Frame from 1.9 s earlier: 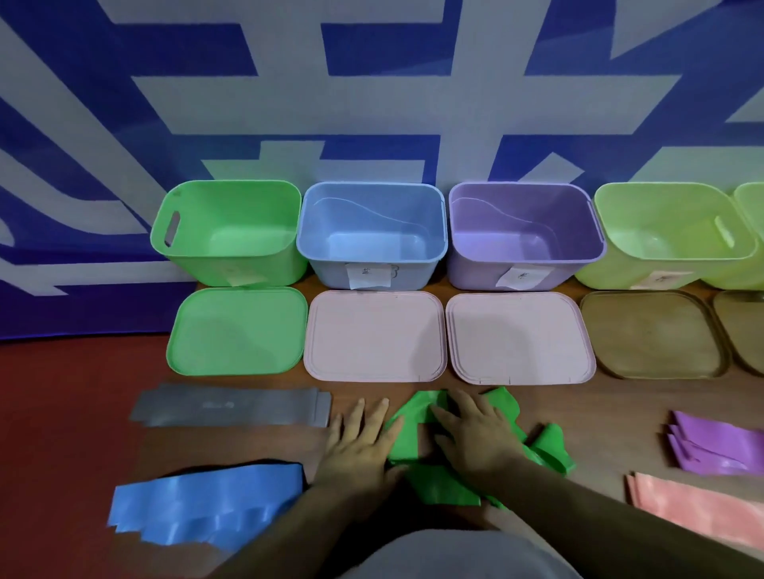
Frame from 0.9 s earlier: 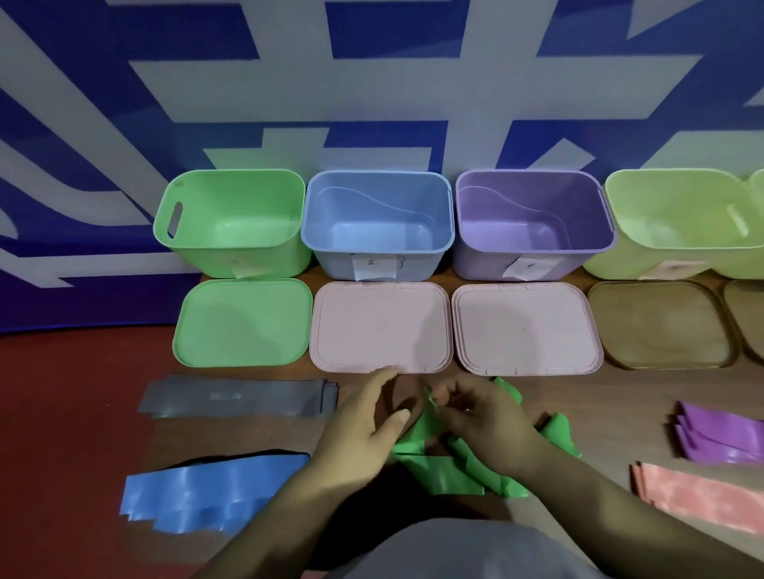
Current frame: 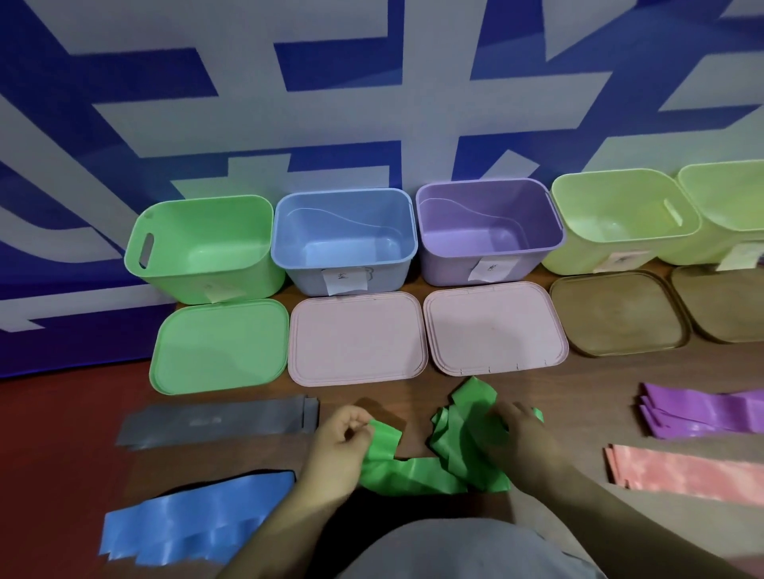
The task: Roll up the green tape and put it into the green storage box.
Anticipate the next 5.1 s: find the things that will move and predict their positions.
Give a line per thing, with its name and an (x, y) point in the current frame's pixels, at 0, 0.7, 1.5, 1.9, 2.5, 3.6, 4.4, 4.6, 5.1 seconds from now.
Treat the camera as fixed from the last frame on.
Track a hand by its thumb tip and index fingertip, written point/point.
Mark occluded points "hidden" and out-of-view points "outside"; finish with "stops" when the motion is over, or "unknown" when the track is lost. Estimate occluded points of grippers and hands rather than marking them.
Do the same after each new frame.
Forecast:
green elastic band: (384, 463) (402, 464) (430, 436) (448, 413) (466, 433) (605, 497) (609, 389) (627, 392) (640, 429)
green elastic band: (468, 424) (482, 435) (517, 434) (523, 416) (564, 426) (602, 380) (714, 402) (735, 380) (756, 368)
left hand: (367, 430)/(373, 426) (394, 419)/(395, 419) (409, 378)/(414, 355) (429, 367)/(425, 354) (440, 361)/(471, 359) (601, 341)/(625, 361) (592, 336)/(614, 353) (616, 348)/(636, 366) (635, 355)/(631, 376)
right hand: (485, 442)/(491, 423) (497, 407)/(501, 400) (523, 381)/(534, 363) (536, 385)/(534, 381) (575, 378)/(575, 370) (595, 414)/(593, 372) (736, 351)/(742, 315) (756, 324)/outside outside

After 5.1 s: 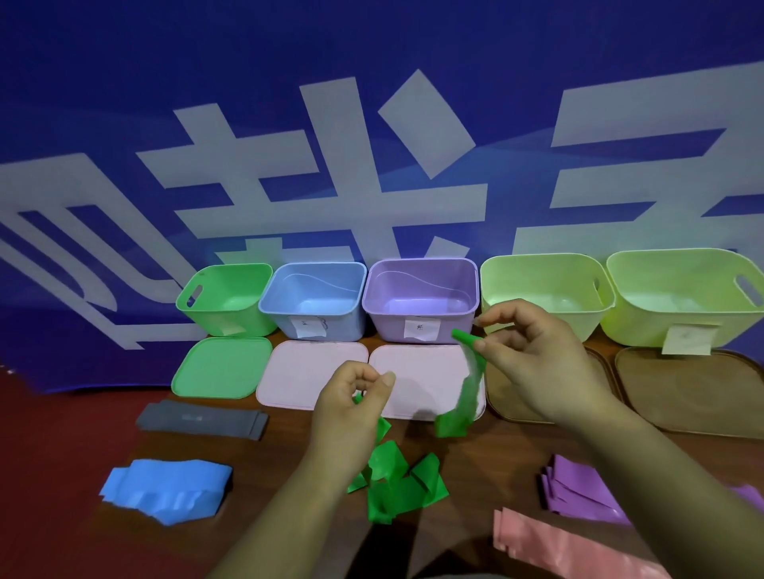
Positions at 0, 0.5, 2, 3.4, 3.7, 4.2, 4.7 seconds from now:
green elastic band: (381, 427) (383, 410) (274, 392) (296, 380) (313, 385) (309, 422) (294, 442)
green elastic band: (466, 392) (427, 411) (325, 384) hidden hidden hidden hidden
left hand: (388, 373)/(380, 386) (409, 356)/(414, 355) (302, 361)/(279, 346) (311, 341)/(303, 324) (310, 360)/(304, 351) (301, 405)/(304, 394) (284, 435)/(285, 427)
right hand: (476, 341)/(481, 325) (439, 356)/(437, 330) (332, 350)/(329, 339) (320, 348)/(312, 326) (345, 364)/(345, 349) (401, 465)/(400, 456) (379, 506)/(389, 496)

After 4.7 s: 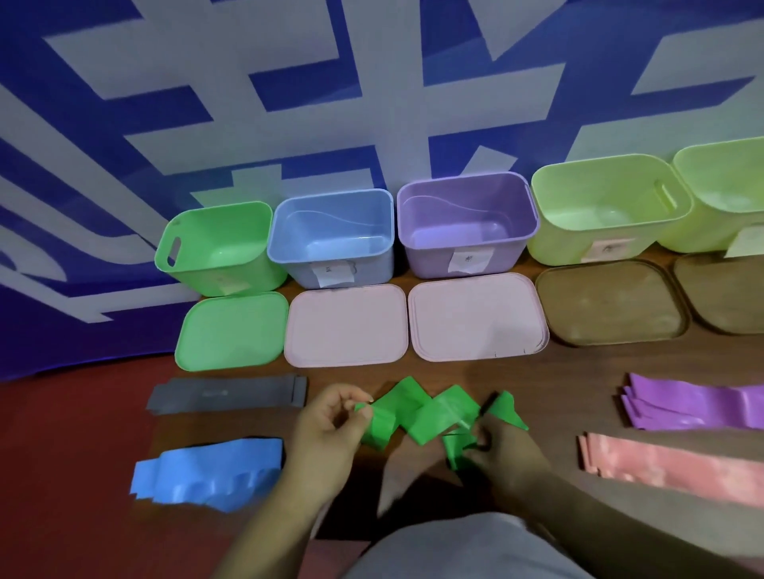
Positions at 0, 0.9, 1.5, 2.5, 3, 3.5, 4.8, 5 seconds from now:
green elastic band: (387, 415) (386, 425) (481, 427) (485, 419) (457, 408) (392, 415) (363, 430) (379, 426)
green elastic band: (480, 430) (491, 444) (520, 362) hidden hidden hidden hidden hidden
green elastic band: (442, 414) (442, 414) (442, 414) (442, 414) (442, 414) (442, 414) (448, 407) (463, 395)
left hand: (370, 408)/(373, 401) (377, 403)/(378, 395) (488, 373)/(490, 363) (494, 353)/(484, 310) (462, 353)/(444, 316) (375, 379)/(374, 376) (362, 394)/(364, 390) (378, 389)/(379, 387)
right hand: (469, 456)/(482, 446) (490, 413)/(487, 408) (510, 336)/(532, 308) (516, 354)/(531, 321) (479, 375)/(494, 341) (430, 384)/(429, 374) (488, 417)/(501, 427) (500, 388)/(513, 395)

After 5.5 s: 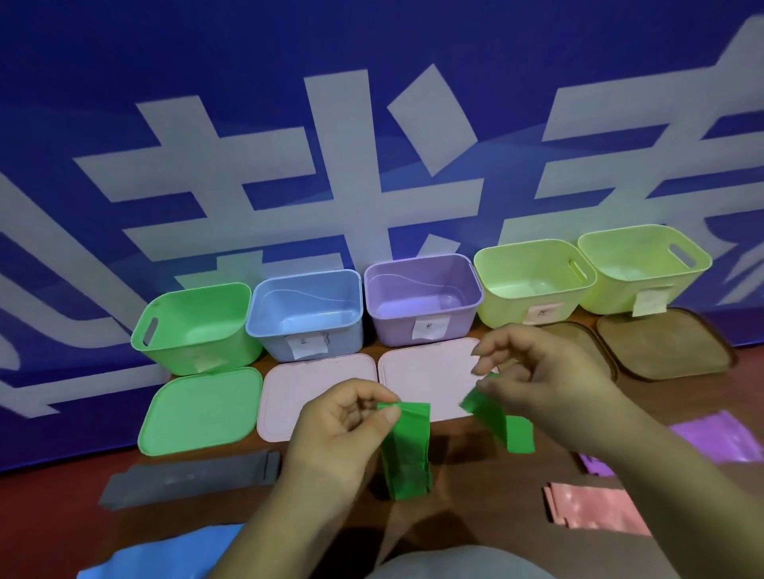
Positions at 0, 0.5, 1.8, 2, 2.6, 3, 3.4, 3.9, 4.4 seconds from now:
green elastic band: (407, 449) (445, 431) (463, 417) (459, 410) (476, 366) (516, 380) (589, 409) (588, 450) (511, 478)
green elastic band: (499, 418) (497, 394) hidden hidden hidden hidden hidden hidden hidden
left hand: (393, 415)/(396, 406) (437, 397)/(440, 379) (465, 373)/(450, 347) (457, 360)/(446, 340) (447, 313)/(442, 276) (489, 321)/(516, 302) (554, 366)/(577, 332) (569, 432)/(562, 374) (495, 449)/(500, 401)
right hand: (483, 386)/(478, 362) (495, 361)/(500, 352) (484, 368)/(482, 347) (476, 363)/(482, 338) (482, 297)/(488, 274) (528, 301)/(538, 282) (576, 336)/(583, 318) (588, 414)/(585, 389) (524, 432)/(521, 416)

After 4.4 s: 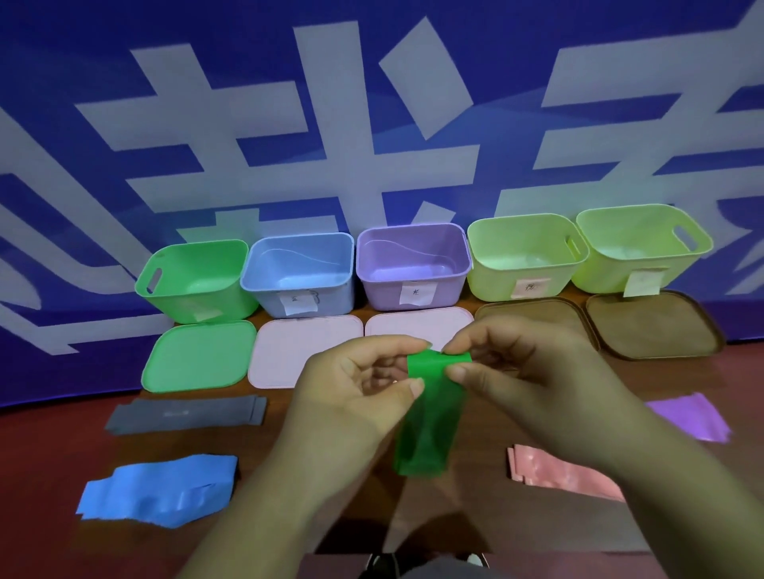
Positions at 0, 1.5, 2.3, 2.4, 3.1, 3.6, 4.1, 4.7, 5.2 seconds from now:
green elastic band: (432, 411) (292, 346) (297, 337) (300, 344) (282, 334) (277, 343) (283, 342) (287, 336) (283, 344)
left hand: (424, 387)/(430, 344) (296, 323)/(300, 293) (298, 321)/(303, 289) (299, 321)/(304, 291) (286, 319)/(282, 289) (283, 306)/(282, 280) (288, 321)/(287, 286) (291, 323)/(292, 281) (289, 324)/(292, 288)
right hand: (452, 374)/(450, 359) (307, 304)/(309, 297) (309, 317)/(315, 301) (311, 316)/(318, 300) (294, 323)/(293, 291) (293, 324)/(296, 287) (293, 314)/(295, 285) (305, 319)/(305, 291) (294, 308)/(302, 301)

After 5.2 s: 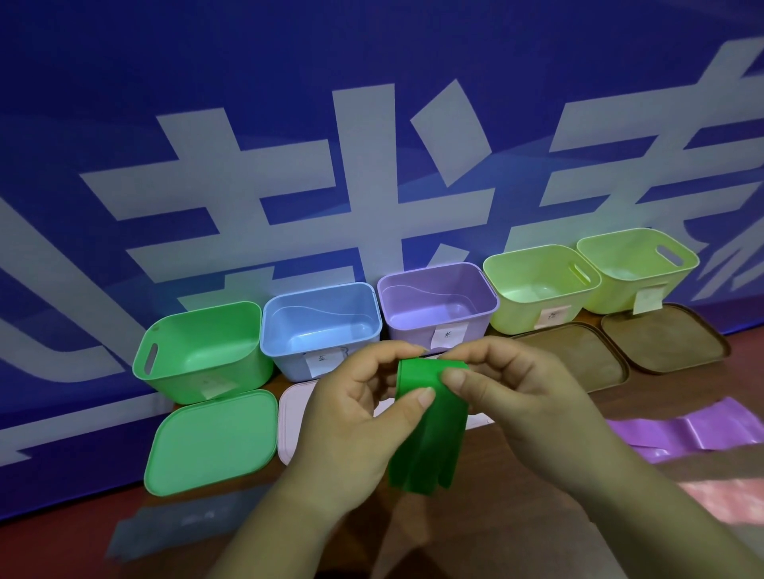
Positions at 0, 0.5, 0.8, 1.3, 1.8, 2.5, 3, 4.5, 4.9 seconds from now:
left hand: (428, 395)/(424, 354) (428, 394)/(416, 350) (435, 394)/(424, 356) (428, 392)/(425, 358) (415, 382)/(416, 352) (418, 388)/(410, 335) (411, 387)/(412, 344) (417, 389)/(416, 354) (431, 396)/(423, 344)
right hand: (443, 377)/(438, 367) (444, 398)/(443, 364) (450, 381)/(446, 360) (462, 377)/(443, 361) (443, 402)/(436, 362) (450, 381)/(437, 354) (439, 390)/(436, 349) (450, 403)/(443, 353) (449, 392)/(451, 352)

